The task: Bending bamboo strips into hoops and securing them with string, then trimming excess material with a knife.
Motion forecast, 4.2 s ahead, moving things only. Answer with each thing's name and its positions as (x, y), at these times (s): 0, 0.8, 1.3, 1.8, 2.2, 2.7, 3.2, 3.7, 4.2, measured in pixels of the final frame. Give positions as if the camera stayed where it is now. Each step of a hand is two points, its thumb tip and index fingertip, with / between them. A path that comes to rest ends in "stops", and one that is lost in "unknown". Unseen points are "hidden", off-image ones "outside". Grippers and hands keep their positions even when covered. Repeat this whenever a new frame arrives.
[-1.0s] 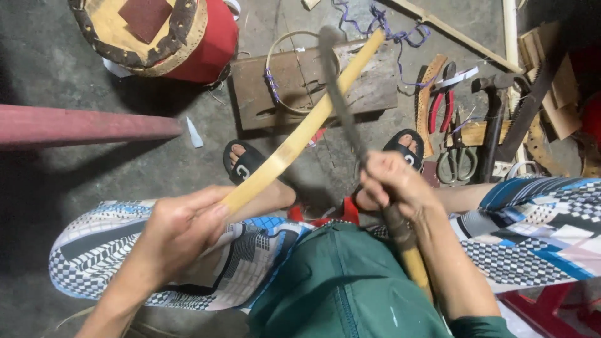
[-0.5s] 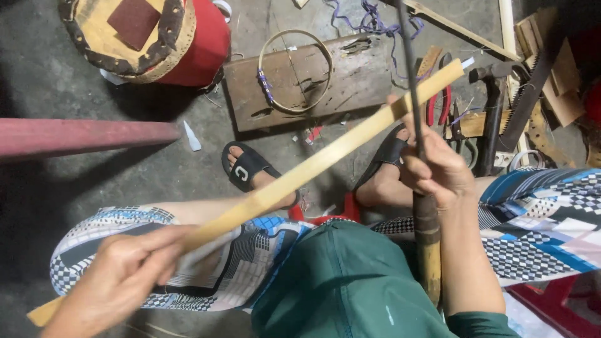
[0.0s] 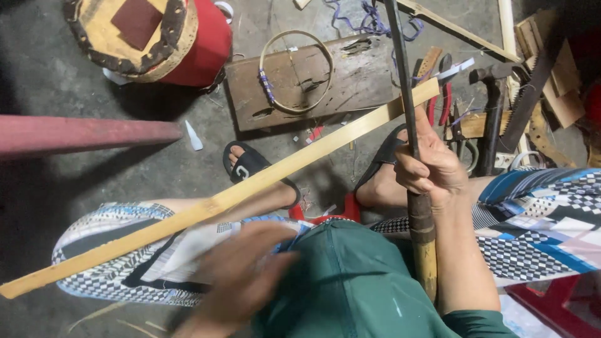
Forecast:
long flat bamboo strip: (224, 201) (309, 89) (372, 84) (347, 107) (405, 92) (367, 84) (383, 117) (362, 133) (206, 84)
curved sickle knife with wooden handle: (413, 146) (415, 147) (342, 178) (413, 141) (349, 159) (309, 189) (371, 159) (359, 167) (436, 143)
left hand: (276, 247)/(275, 216) (278, 151)/(289, 143) (285, 176)/(296, 181) (247, 202)/(263, 184) (293, 195)/(294, 156) (277, 180)/(297, 193) (194, 229)/(216, 245) (161, 232)/(179, 250) (105, 183)/(118, 177)
right hand: (417, 151)/(410, 107) (418, 166)/(396, 167) (354, 190)/(346, 207) (411, 145)/(395, 154) (362, 176)/(339, 142) (338, 211)/(310, 167) (384, 178)/(367, 130) (369, 189)/(351, 145) (438, 147)/(436, 114)

